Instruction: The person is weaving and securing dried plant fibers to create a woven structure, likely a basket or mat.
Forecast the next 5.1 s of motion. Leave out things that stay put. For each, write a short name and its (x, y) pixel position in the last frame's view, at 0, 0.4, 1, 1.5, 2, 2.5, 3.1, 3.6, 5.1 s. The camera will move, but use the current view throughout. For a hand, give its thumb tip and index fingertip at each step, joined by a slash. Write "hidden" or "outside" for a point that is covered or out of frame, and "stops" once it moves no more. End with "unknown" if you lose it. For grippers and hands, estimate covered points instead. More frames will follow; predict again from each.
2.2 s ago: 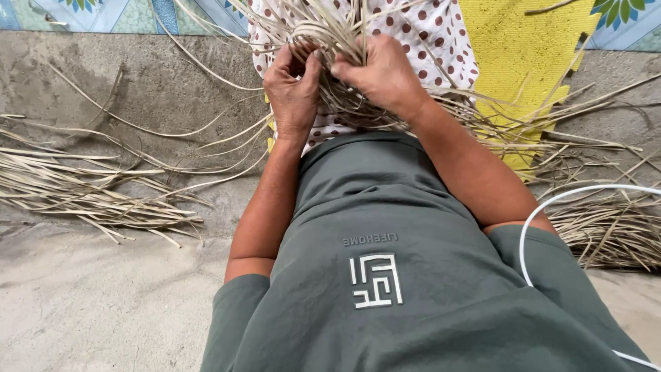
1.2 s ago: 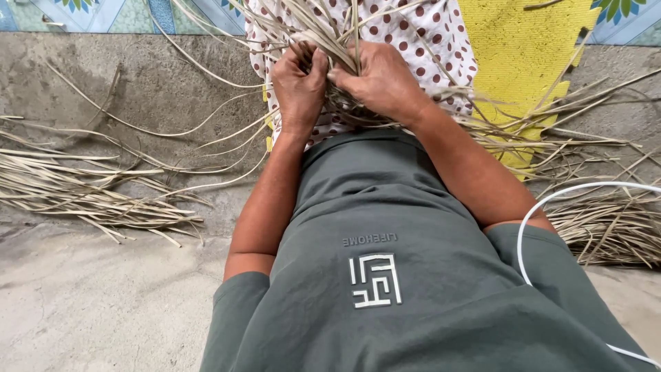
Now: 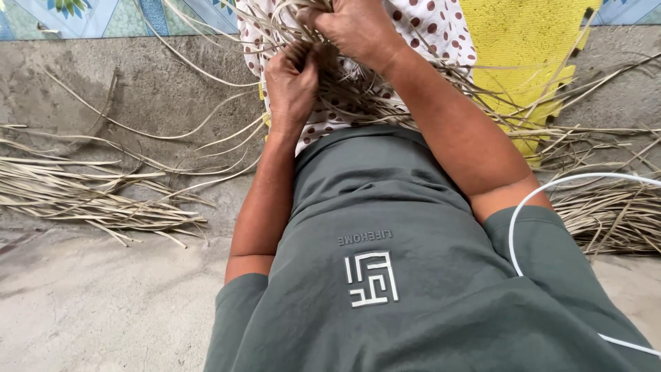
partly woven bundle of dried fibers: (326, 54) (328, 61) (327, 62) (327, 58) (335, 50) (329, 56) (331, 59) (335, 54) (328, 83)
left hand: (319, 48)/(320, 59) (319, 44)/(323, 49) (315, 48)/(319, 50) (319, 49)/(319, 45) (322, 46)/(321, 46) (318, 45)/(312, 35) (317, 45)/(321, 43) (323, 48)/(317, 53) unknown
right hand: (301, 18)/(300, 21) (335, 71)/(334, 70) (342, 66)/(345, 72) (340, 69)/(336, 72) (310, 28)/outside (330, 52)/(338, 53) (338, 53)/(342, 53) (325, 27)/(325, 34) (357, 100)/(352, 92)

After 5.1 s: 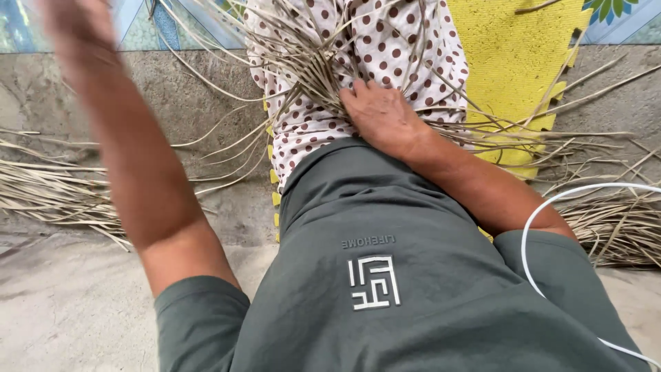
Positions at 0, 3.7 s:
partly woven bundle of dried fibers: (333, 91) (357, 72)
right hand: (360, 109)/(355, 101) outside

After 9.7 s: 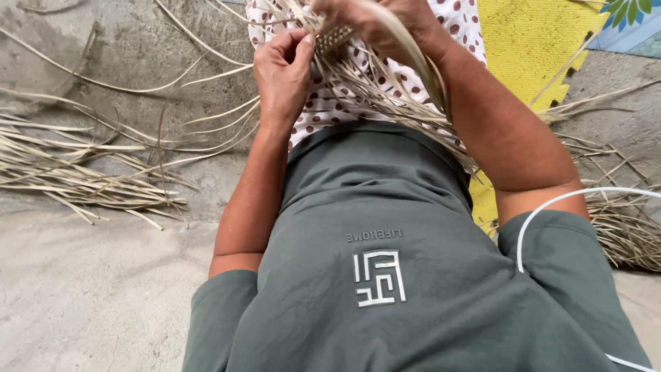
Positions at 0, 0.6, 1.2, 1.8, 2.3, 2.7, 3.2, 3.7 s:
partly woven bundle of dried fibers: (330, 43) (333, 48) (334, 53) (338, 42) (337, 48) (343, 51) (333, 44) (337, 48)
left hand: (312, 38)/(319, 33) (317, 51)/(322, 44) (324, 47)/(329, 45) (331, 47)/(329, 32) (331, 43)/(332, 46) (332, 46)/(327, 29) (320, 40)/(325, 43) (336, 39)/(335, 38)
right hand: (354, 26)/(363, 31) (318, 34)/(313, 31) (336, 55)/(326, 53) (328, 39)/(330, 40) (341, 51)/(334, 51) (319, 21)/(325, 15) (344, 58)/(338, 49) (333, 21)/(329, 17)

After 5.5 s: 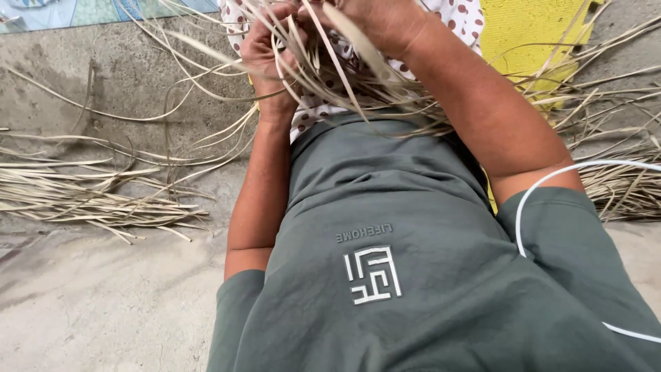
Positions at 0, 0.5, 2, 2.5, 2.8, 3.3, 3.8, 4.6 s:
partly woven bundle of dried fibers: (315, 43) (315, 38) (318, 49) (309, 23) (310, 38) (331, 18) (315, 30) (305, 26)
left hand: (305, 26)/(294, 7) (299, 18)/(304, 20) (307, 42)/(291, 16) (303, 60)/(291, 18) (299, 59)/(290, 14) (308, 23)/(305, 5) (289, 18)/outside outside

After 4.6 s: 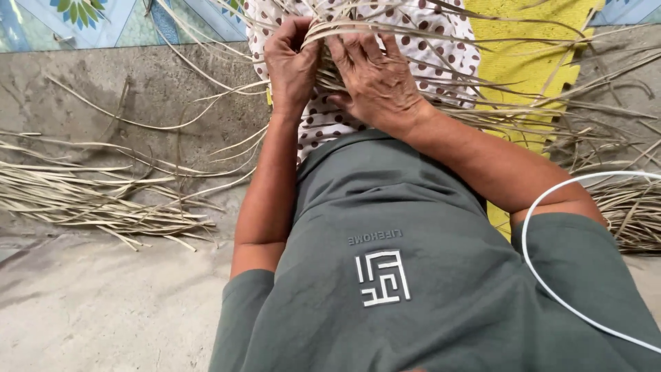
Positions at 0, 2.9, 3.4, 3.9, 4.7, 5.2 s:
single long dried fiber strip: hidden hidden hidden hidden (507, 96) (387, 10)
left hand: (323, 30)/(323, 25) (229, 16)/(211, 6) (233, 11)/outside (417, 20)/outside (491, 101)/(499, 100) outside

